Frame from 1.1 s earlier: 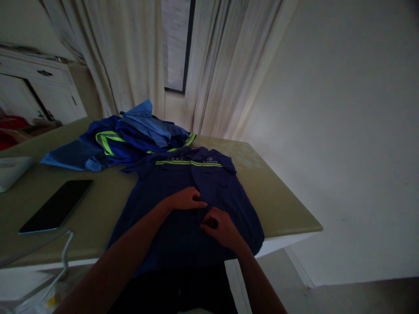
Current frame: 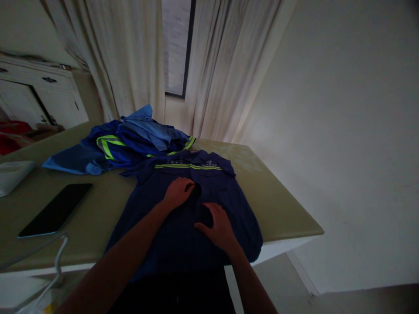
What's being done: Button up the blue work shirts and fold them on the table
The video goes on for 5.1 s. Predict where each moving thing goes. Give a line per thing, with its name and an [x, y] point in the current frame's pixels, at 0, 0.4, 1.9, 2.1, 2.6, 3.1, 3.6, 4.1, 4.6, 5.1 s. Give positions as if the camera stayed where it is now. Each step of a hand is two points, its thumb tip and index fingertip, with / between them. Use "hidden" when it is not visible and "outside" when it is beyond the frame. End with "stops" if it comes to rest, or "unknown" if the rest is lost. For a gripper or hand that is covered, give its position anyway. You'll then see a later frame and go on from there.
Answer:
left hand: [196, 188]/[197, 187] [194, 195]/[195, 185] [165, 160]/[164, 157] [174, 166]/[178, 161] [176, 170]/[173, 163] [192, 178]/[193, 174] [195, 184]/[194, 184] stops
right hand: [199, 221]/[203, 205] [193, 226]/[195, 205] [209, 170]/[209, 164] [211, 168]/[213, 162] [189, 190]/[194, 177] [203, 176]/[201, 176] [205, 175]/[203, 173] [199, 182]/[199, 181] [198, 183]/[197, 182] [199, 179]/[197, 184]

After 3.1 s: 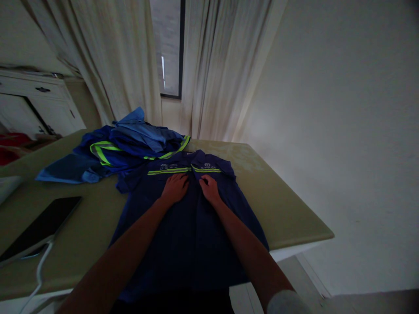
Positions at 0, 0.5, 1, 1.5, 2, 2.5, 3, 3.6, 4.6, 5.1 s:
left hand: [188, 183]/[190, 178] [191, 189]/[191, 189] [192, 187]/[190, 188] [190, 188]/[192, 189] [191, 187]/[192, 189] [190, 187]/[195, 183] [190, 189]/[191, 188] [192, 188]/[191, 190] [189, 209]/[192, 204] [194, 188]/[195, 189]
right hand: [200, 180]/[198, 180] [202, 179]/[200, 177] [196, 187]/[196, 186] [194, 188]/[194, 187] [196, 184]/[193, 189] [194, 189]/[192, 188] [194, 186]/[193, 186] [195, 184]/[193, 185] [192, 211]/[198, 208] [197, 196]/[197, 196]

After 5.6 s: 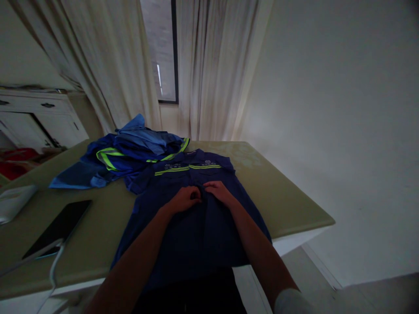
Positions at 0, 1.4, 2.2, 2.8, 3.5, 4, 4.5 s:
right hand: [205, 189]/[201, 187] [198, 191]/[202, 195] [203, 200]/[203, 200] [203, 200]/[204, 201] [204, 201]/[201, 199] [203, 203]/[201, 201] [201, 200]/[200, 200]

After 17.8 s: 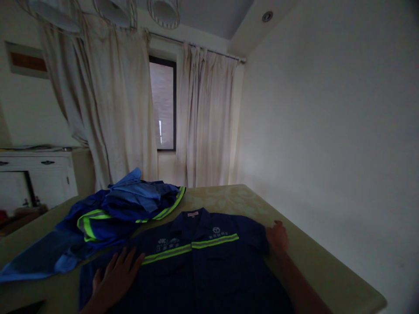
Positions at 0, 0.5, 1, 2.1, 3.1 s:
navy work shirt with neon chest stripe: [194, 293] [191, 287] [193, 279] [192, 277] [190, 285]
left hand: [129, 280]/[142, 258] [144, 239]/[145, 231] [154, 234]/[152, 233] [156, 227]/[160, 225] [133, 245]/[138, 242]
right hand: [270, 227]/[272, 219] [228, 223]/[228, 213] [232, 226]/[229, 218] [235, 221]/[229, 220] [238, 233]/[236, 231]

